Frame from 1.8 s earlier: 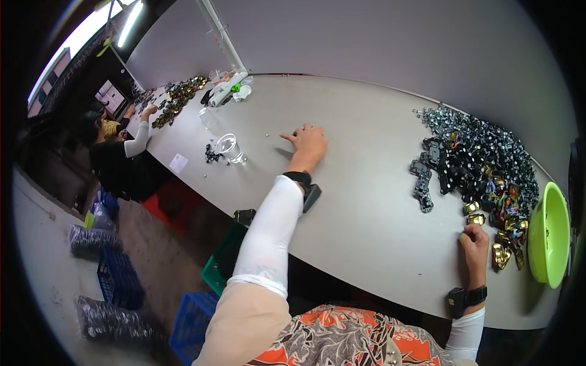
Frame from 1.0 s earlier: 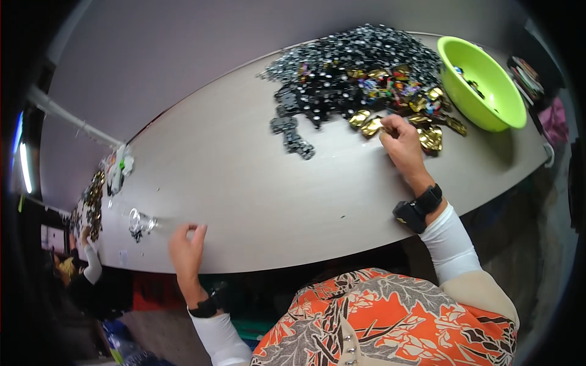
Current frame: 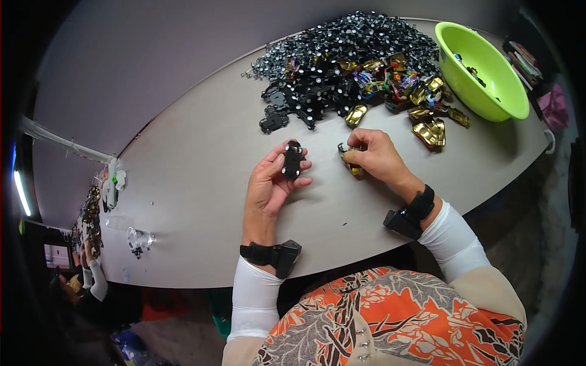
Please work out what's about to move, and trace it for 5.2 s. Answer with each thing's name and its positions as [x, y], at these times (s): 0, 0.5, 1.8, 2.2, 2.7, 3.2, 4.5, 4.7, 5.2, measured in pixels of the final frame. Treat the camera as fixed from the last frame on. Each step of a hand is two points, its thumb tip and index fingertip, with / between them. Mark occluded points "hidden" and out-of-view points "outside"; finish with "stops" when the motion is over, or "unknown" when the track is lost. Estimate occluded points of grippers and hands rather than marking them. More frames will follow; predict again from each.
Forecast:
black toy car chassis: [292, 159] [327, 180] [319, 170] [325, 179] [328, 177] [321, 171] [326, 178] [325, 173] [331, 177]
black toy car chassis: [283, 144] [290, 158] stops
yellow and gold toy car shell: [351, 161] [337, 160] [344, 162] [335, 168] [342, 162] [342, 157] [327, 169] [328, 168] [334, 172]
left hand: [284, 154]/[293, 142] [322, 181]/[324, 167] [315, 170]/[313, 159] [316, 167]/[321, 164] [324, 179]/[321, 165] [319, 173]/[315, 149] [327, 176]/[326, 157] stops
right hand: [349, 155]/[351, 149] [346, 151]/[336, 138] [346, 163]/[343, 155] [339, 168]/[334, 160] [352, 154]/[337, 150] [347, 162]/[345, 141] [338, 179]/[326, 162] [338, 179]/[329, 163] [339, 184]/[338, 170]

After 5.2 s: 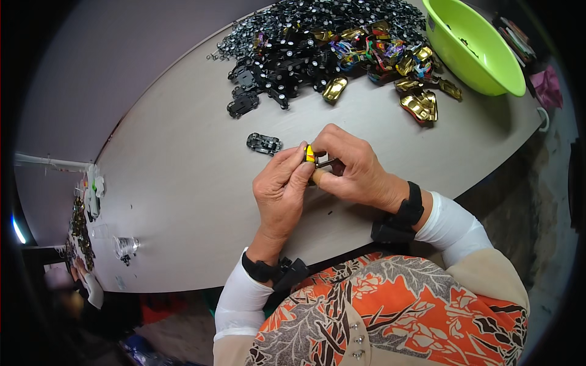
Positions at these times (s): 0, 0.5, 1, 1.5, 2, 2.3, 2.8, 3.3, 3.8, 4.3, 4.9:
black toy car chassis: [309, 163] [314, 174] [308, 171] [308, 173] [299, 164] [302, 173] [308, 175] [281, 162] [198, 158] stops
black toy car chassis: [265, 144] [265, 144] [265, 144] [265, 144] [265, 144] [265, 144] [265, 144] [265, 144] [277, 147] [269, 144] [278, 156]
yellow and gold toy car shell: [311, 157] [311, 161] [314, 164] [309, 169] [301, 161] [304, 171] [309, 173] [281, 160] [198, 160] stops
blue and gold toy car shell: [334, 90] [334, 90] [334, 90] [334, 90] [334, 90] [334, 90] [334, 90] [334, 90] [334, 90] [334, 90] [304, 139]
left hand: [307, 164]/[306, 143] [312, 171]/[311, 149] [317, 173]/[317, 164] [319, 177]/[319, 170] [296, 161]/[292, 148] [310, 165]/[312, 151] [318, 178]/[320, 165] [280, 169]/[280, 155] [267, 143]/[270, 130] [273, 149]/[267, 131] [281, 160]/[278, 136]
right hand: [319, 169]/[316, 154] [318, 169]/[314, 158] [331, 168]/[328, 168] [329, 166]/[327, 164] [333, 153]/[329, 151] [332, 157]/[331, 154] [330, 170]/[328, 170] [326, 155]/[319, 147] [342, 102]/[338, 97] [348, 113]/[344, 106] [310, 153]/[299, 125]

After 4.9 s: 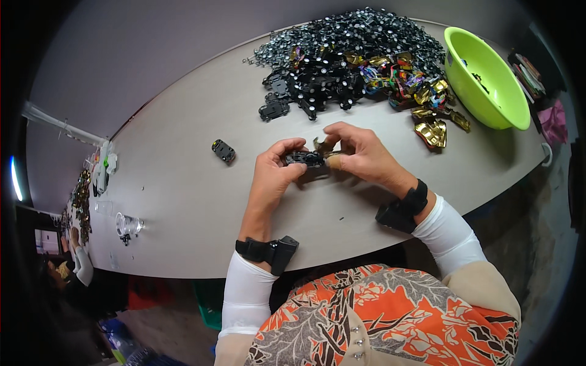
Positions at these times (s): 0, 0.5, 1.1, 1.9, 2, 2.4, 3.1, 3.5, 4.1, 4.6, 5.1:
black toy car chassis: [304, 159] [313, 171] [319, 160] [315, 156] [315, 157] [318, 157] [324, 161] [325, 163] [319, 173] [312, 162] [310, 161]
blue and gold toy car shell: [328, 149] [322, 164] [327, 158] [332, 147] [330, 148] [323, 155] [325, 160] [327, 161] [323, 171] [307, 159] [311, 158]
left hand: [305, 164]/[305, 143] [312, 161]/[315, 152] [315, 160]/[315, 142] [308, 155]/[308, 137] [310, 157]/[309, 137] [319, 164]/[317, 144] [325, 165]/[325, 144] [323, 169]/[323, 144] [332, 184]/[328, 171] [315, 169]/[317, 155] [313, 157]/[313, 147]
right hand: [333, 162]/[326, 136] [328, 171]/[322, 147] [332, 160]/[328, 147] [333, 158]/[334, 139] [332, 159]/[333, 141] [332, 166]/[326, 144] [331, 169]/[324, 154] [329, 168]/[330, 155] [338, 176]/[336, 174] [335, 169]/[330, 165] [333, 175]/[331, 172]

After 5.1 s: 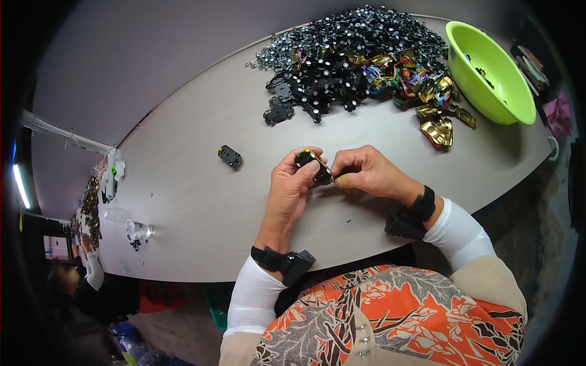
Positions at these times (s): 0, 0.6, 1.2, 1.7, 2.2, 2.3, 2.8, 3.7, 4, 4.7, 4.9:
black toy car chassis: [313, 167] [331, 178] [280, 170] [217, 170] stops
blue and gold toy car shell: [314, 163] [334, 176] hidden hidden [220, 172] stops
black toy car chassis: [278, 113] [278, 113] [278, 113] [279, 114] [307, 148] [311, 148] [325, 155] [324, 160] [318, 164] [328, 171] [326, 159]
red and yellow toy car shell: [430, 134] [430, 134] [430, 134] [430, 134] [426, 128] [423, 129] [365, 140] [335, 159] [335, 161] [342, 150] [352, 142]
green and gold toy car shell: hidden hidden hidden hidden hidden hidden hidden [376, 128] [390, 126] stops
left hand: [317, 161]/[317, 151] [337, 184]/[337, 175] [280, 179]/[281, 169] [275, 128]/[270, 108] [305, 148]/[307, 133] [305, 148]/[310, 132] [320, 155]/[321, 139] [335, 162]/[330, 143] [333, 156]/[327, 146] [330, 147]/[339, 145] [331, 144]/[339, 132]
right hand: [337, 179]/[335, 176] [345, 177]/[341, 174] [341, 175]/[333, 171] [363, 164]/[351, 161] [433, 134]/[430, 120] [430, 134]/[427, 122] [365, 141]/[364, 130] [369, 138]/[370, 120] [343, 164]/[343, 148] [341, 158]/[344, 151] [353, 149]/[355, 138]

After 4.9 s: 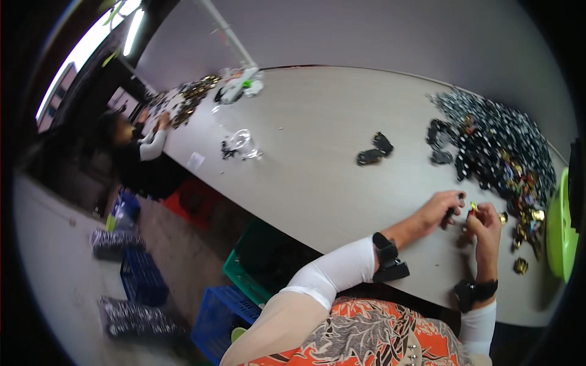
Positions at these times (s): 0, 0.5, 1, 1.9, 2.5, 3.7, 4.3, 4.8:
black toy car chassis: [452, 210] [461, 202] [464, 207] [464, 219] [467, 217] [452, 227] [457, 210] [460, 221]
red and yellow toy car shell: [473, 210] [481, 212] [482, 213] [469, 214] [470, 212] [454, 226] [458, 211] [461, 220]
left hand: [459, 202]/[466, 196] [456, 202]/[460, 183] [457, 208]/[461, 190] [460, 219]/[466, 202] [460, 215]/[466, 205] [447, 240]/[450, 229] [450, 207]/[453, 198] [455, 226]/[456, 216]
right hand: [470, 216]/[474, 209] [476, 215]/[483, 201] [472, 218]/[481, 206] [462, 223]/[467, 210] [462, 223]/[469, 211] [454, 234]/[454, 233] [472, 225]/[473, 223] [469, 230]/[470, 228]

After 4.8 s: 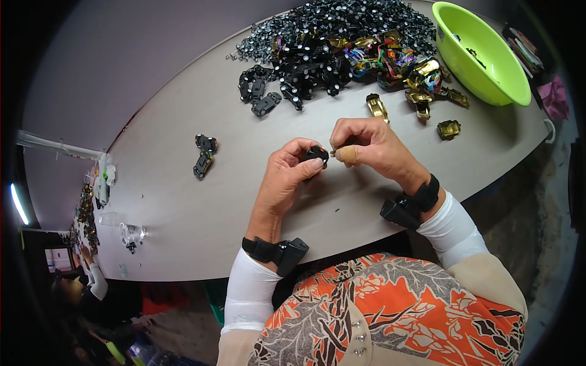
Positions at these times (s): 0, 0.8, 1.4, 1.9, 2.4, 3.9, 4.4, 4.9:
black toy car chassis: [315, 158] [302, 177] [181, 192] stops
red and yellow toy car shell: [317, 156] [221, 182] [184, 193] stops
green and gold toy car shell: [377, 108] [377, 108] [377, 108] [376, 111] [332, 143] [322, 139] [326, 134] [342, 139]
black toy car chassis: [266, 103] [266, 103] [266, 103] [260, 127] [297, 146] [310, 166] [315, 156] [302, 151]
left hand: [322, 163]/[320, 149] [310, 177]/[308, 169] [217, 148]/[208, 137] [260, 131]/[257, 121] [299, 143]/[293, 132] [303, 136]/[310, 132] [326, 157]/[325, 142] [308, 149]/[304, 125]
right hand: [339, 155]/[339, 152] [332, 169]/[324, 162] [391, 104]/[382, 94] [384, 109]/[385, 97] [338, 153]/[333, 135] [333, 131]/[334, 119] [329, 142]/[329, 129] [348, 144]/[345, 131]

